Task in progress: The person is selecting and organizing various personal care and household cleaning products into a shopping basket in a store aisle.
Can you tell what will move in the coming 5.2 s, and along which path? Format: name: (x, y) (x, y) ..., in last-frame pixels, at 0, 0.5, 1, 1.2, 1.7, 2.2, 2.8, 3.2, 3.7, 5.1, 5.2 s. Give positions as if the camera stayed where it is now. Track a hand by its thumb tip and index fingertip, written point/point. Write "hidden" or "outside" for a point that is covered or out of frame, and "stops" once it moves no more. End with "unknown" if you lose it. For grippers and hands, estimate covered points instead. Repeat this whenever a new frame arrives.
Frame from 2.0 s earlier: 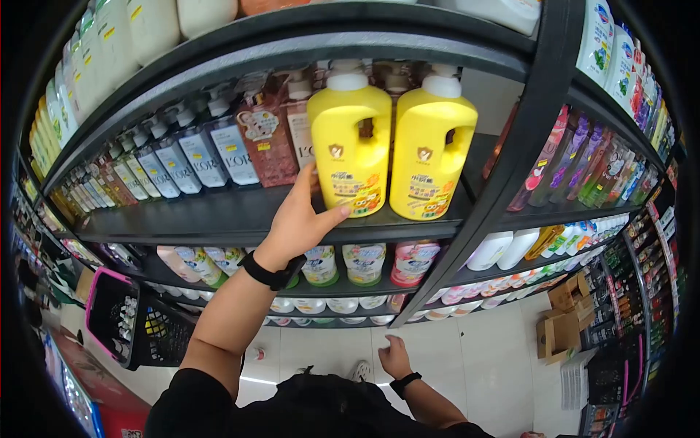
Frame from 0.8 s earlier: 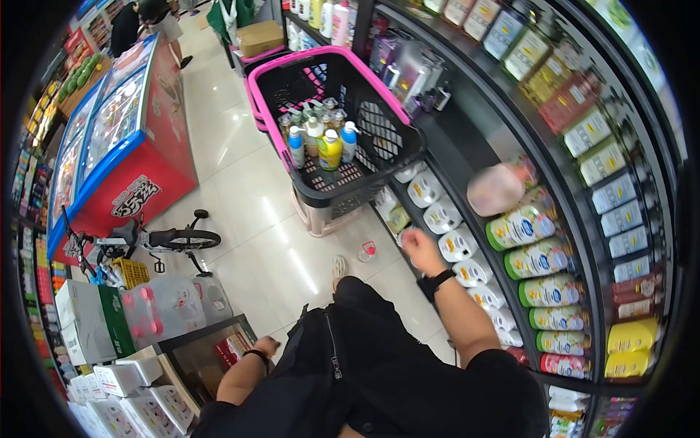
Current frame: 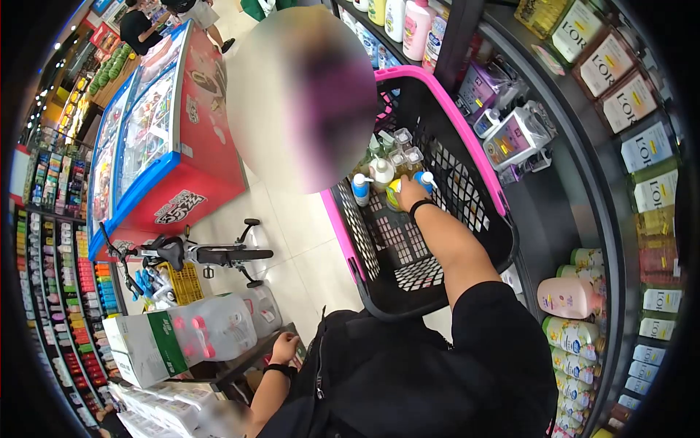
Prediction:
yellow pump bottle with duck label: (395, 195) (393, 206) (370, 279) (362, 340) (458, 434) outside hidden hidden hidden hidden hidden
left hand: (295, 337)/(292, 334) (286, 267)/(285, 261) (329, 295)/(364, 238) (323, 363)/(392, 310) outside outside unknown
right hand: (395, 195)/(404, 183) (397, 205)/(403, 195) (354, 333)/(377, 313) (357, 407)/(379, 391) outside outside unknown

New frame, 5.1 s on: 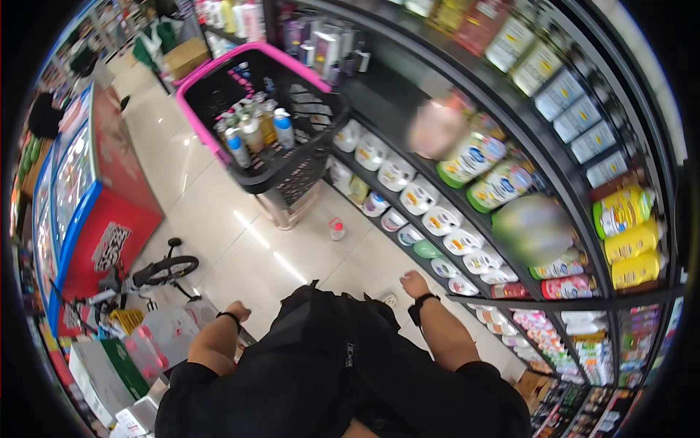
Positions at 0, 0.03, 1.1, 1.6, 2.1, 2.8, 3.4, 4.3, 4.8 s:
blue and white pump bottle: (283, 128) (283, 128) (273, 124) (269, 130) (200, 82) (226, 242) (344, 333) (589, 170) (611, 166)
left hand: (252, 311)/(242, 310) (253, 308)/(244, 307) (184, 280)/(183, 283) (172, 200)/(172, 200) (174, 104)/(188, 79) (204, 237)/(252, 238) (306, 317)/(359, 317) (573, 184)/(577, 151) (604, 183)/(606, 156)
right hand: (400, 281)/(404, 278) (391, 274)/(396, 270) (273, 121)/(280, 109) (268, 128)/(278, 121) (186, 82)/(195, 69) (211, 250)/(234, 250) (382, 368)/(399, 366) (570, 186)/(585, 178) (599, 186)/(605, 175)

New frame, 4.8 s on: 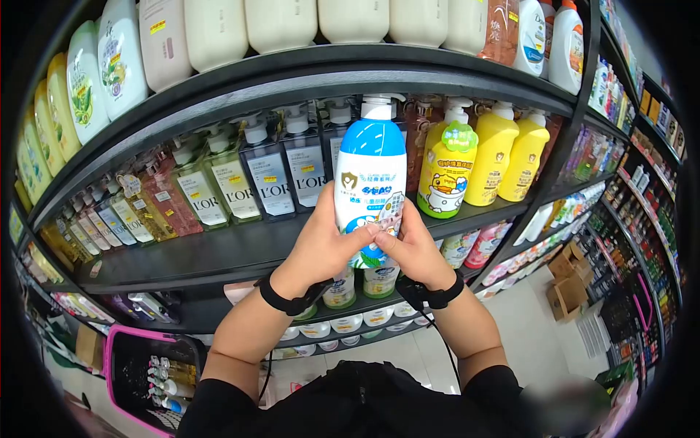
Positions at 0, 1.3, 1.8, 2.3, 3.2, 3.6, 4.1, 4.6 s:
blue and white pump bottle: (371, 184) (398, 176) stops
blue and white pump bottle: (172, 404) (172, 404) (172, 404) (172, 404) (171, 405) (135, 398) outside outside
left hand: (373, 227)/(354, 185) (362, 318)/(350, 300) outside outside outside (130, 433)/(130, 428) outside/(135, 433) outside
right hand: (374, 233)/(378, 196) (446, 386)/(446, 383) (334, 377)/(335, 371) (144, 414)/(143, 410) (172, 407)/(171, 398) (135, 397)/(135, 389) unknown

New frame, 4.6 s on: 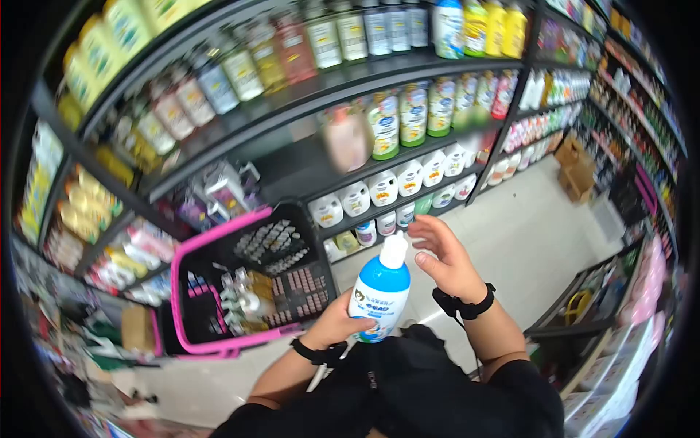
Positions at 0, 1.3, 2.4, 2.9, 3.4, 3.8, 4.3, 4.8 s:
blue and white pump bottle: (381, 293) (418, 31) stops
left hand: (376, 323)/(379, 291) (419, 59)/(407, 41) (420, 50)/(404, 38) (408, 96)/(398, 82) (332, 211)/(328, 210) (329, 246)/(322, 245) (348, 329)/(344, 332) (325, 331)/(322, 333)
right hand: (415, 258)/(418, 216) (425, 38)/(421, 28) (430, 70)/(432, 45) (429, 73)/(428, 63) (412, 112)/(410, 106) (403, 228)/(403, 225) (380, 221)/(377, 218) (384, 232)/(382, 230)

